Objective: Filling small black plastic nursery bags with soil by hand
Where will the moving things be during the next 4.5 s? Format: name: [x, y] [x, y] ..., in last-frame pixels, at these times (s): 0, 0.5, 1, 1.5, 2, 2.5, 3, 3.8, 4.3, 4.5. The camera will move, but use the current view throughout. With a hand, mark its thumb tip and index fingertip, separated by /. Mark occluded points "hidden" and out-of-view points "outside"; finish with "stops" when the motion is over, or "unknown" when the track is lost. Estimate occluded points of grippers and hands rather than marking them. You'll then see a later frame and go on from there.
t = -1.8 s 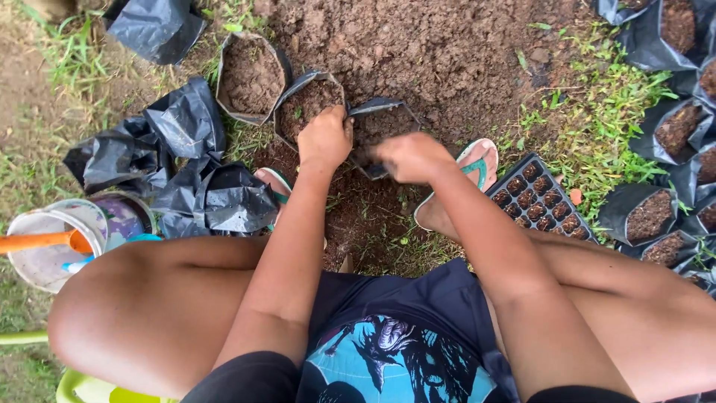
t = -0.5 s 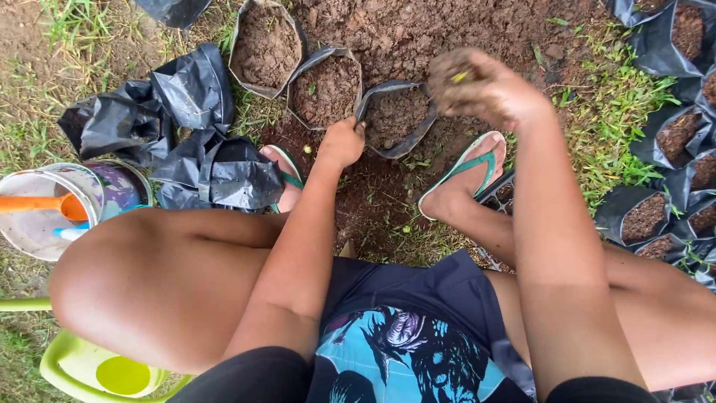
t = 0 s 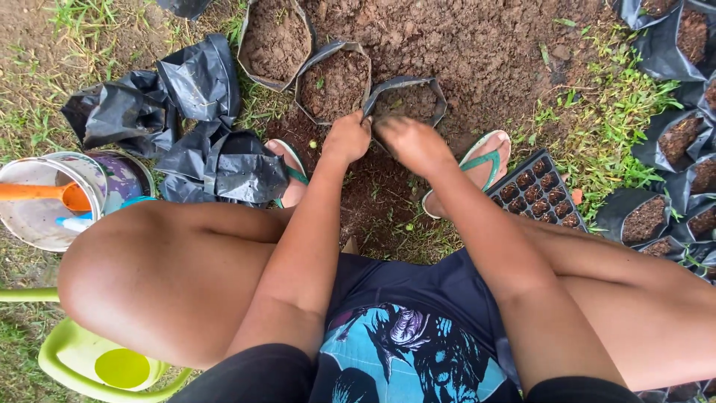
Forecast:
left hand: [367, 119]/[366, 122] [369, 120]/[367, 122] [372, 119]/[362, 115] [370, 123]/[363, 126] [373, 121]/[371, 124] [368, 122]/[367, 124] [371, 120]/[371, 125] [366, 91]/[367, 86] stops
right hand: [393, 138]/[379, 133] [399, 149]/[397, 143] [460, 60]/[501, 38] [467, 97]/[480, 82] [442, 107]/[429, 83] [399, 129]/[390, 110] [428, 139]/[402, 126] [466, 137]/[463, 117] [505, 64]/[533, 18] [521, 77]/[545, 48]

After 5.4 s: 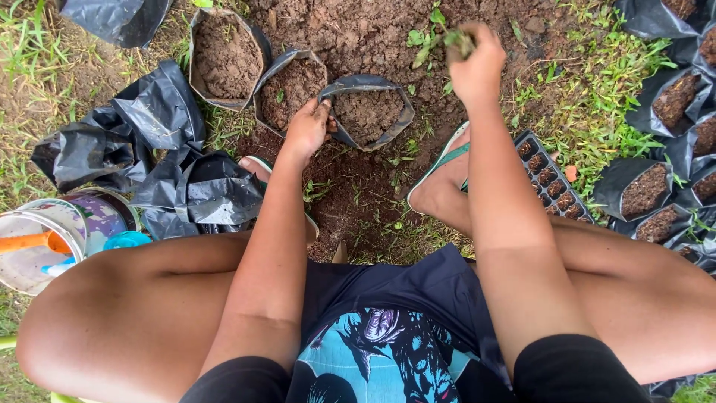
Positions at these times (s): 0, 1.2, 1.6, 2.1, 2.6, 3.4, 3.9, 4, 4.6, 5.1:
bunch of green leafy weeds: [452, 43] [368, 180] stops
small green leaf: [447, 88] [456, 84] [416, 134] [414, 144] [414, 144] hidden hidden hidden hidden hidden
left hand: [325, 104]/[324, 96] [322, 105]/[328, 106] [323, 100]/[327, 103] [330, 100]/[320, 98] [327, 100]/[318, 98] [336, 130]/[326, 117] [330, 126]/[326, 123] [326, 126]/[325, 122] [277, 122]/[277, 87] [261, 195]/[276, 152]
right hand: [455, 45]/[458, 31] [446, 91]/[460, 81] [426, 127]/[416, 130] [471, 53]/[528, 54] [418, 63]/[448, 17] [369, 139]/[366, 123] [348, 161]/[340, 142] [361, 145]/[356, 143] [341, 152]/[336, 133] [367, 144]/[360, 130]

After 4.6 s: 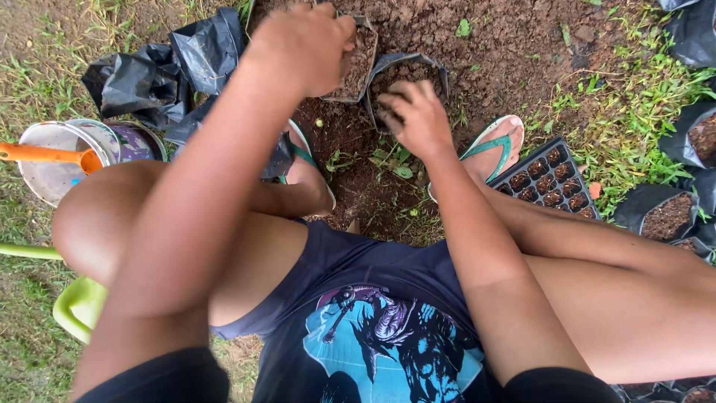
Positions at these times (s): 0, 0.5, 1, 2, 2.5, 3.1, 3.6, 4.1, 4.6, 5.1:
left hand: [337, 63]/[342, 32] [315, 121]/[335, 84] [261, 103]/[290, 77] [269, 113]/[295, 91] [271, 112]/[301, 90] [280, 124]/[312, 93] [293, 108]/[319, 69] [311, 141]/[317, 86] [295, 189]/[322, 85] [290, 188]/[316, 86]
right hand: [381, 117]/[380, 98] [406, 117]/[402, 101] [406, 103]/[402, 88] [410, 126]/[412, 123] [400, 46]/[400, 48] [454, 20]/[460, 3] [468, 47]/[430, 18] [453, 26]/[452, 20] [402, 89]/[413, 92] [406, 112]/[422, 97]

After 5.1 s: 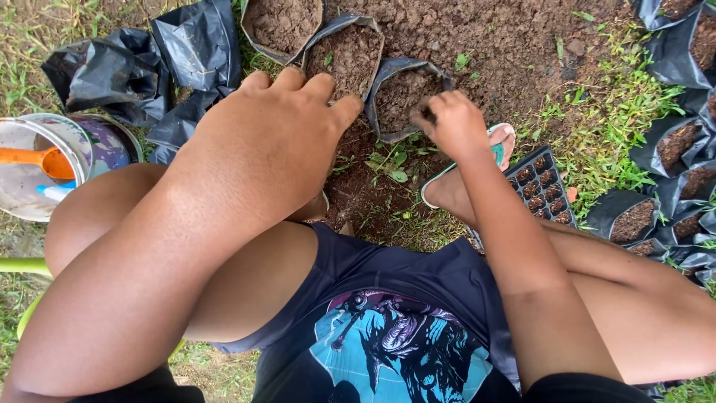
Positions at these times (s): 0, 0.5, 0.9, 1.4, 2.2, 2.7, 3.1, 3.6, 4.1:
left hand: [313, 213]/[347, 108] [319, 217]/[355, 104] [312, 209]/[351, 101] [311, 219]/[354, 102] [317, 219]/[354, 105] [314, 222]/[353, 101] [322, 216]/[359, 97] [321, 132]/[351, 102] [342, 119]/[375, 74]
right hand: [412, 122]/[428, 106] [415, 119]/[414, 105] [406, 119]/[411, 111] [418, 105]/[417, 99] [418, 138]/[416, 134] [412, 119]/[411, 95] [410, 115]/[395, 90] outside [493, 22]/[503, 11]

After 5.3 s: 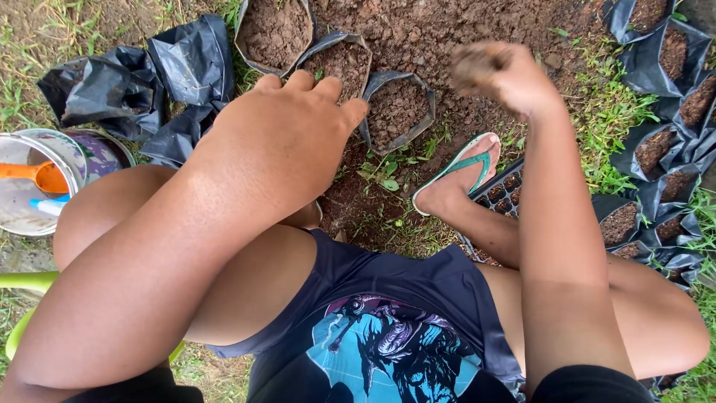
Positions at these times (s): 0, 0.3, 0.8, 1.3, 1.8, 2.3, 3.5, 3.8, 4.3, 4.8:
left hand: [322, 141]/[348, 118] [318, 143]/[349, 116] [318, 139]/[349, 112] [317, 135]/[346, 113] [316, 135]/[344, 109] [315, 119]/[335, 100] [367, 108]/[355, 107] [372, 101]/[362, 90] [366, 100]/[362, 94] [377, 84]/[370, 75]
right hand: [459, 71]/[452, 58] [408, 116]/[404, 101] [434, 113]/[402, 84] [406, 105]/[416, 92] [414, 121]/[399, 101] [414, 114]/[436, 128] [397, 148]/[400, 138] [401, 123]/[414, 96] [382, 154]/[380, 131] [432, 56]/[474, 21]

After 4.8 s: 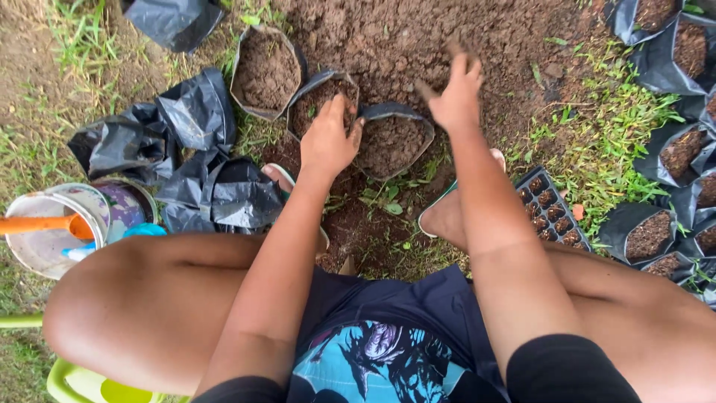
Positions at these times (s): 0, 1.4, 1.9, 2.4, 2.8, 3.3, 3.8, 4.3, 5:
left hand: [358, 121]/[350, 114] [351, 145]/[346, 139] [353, 142]/[346, 131] [353, 140]/[347, 132] [349, 139]/[348, 134] [349, 137]/[349, 131] [354, 142]/[353, 136] [378, 130]/[369, 120] [367, 103]/[363, 85]
right hand: [416, 85]/[455, 47] [379, 145]/[391, 124] [382, 144]/[382, 128] [409, 144]/[401, 127] [369, 190]/[358, 165] [388, 185]/[379, 159] [376, 167]/[375, 151] [404, 162]/[394, 140] [446, 140]/[469, 116]

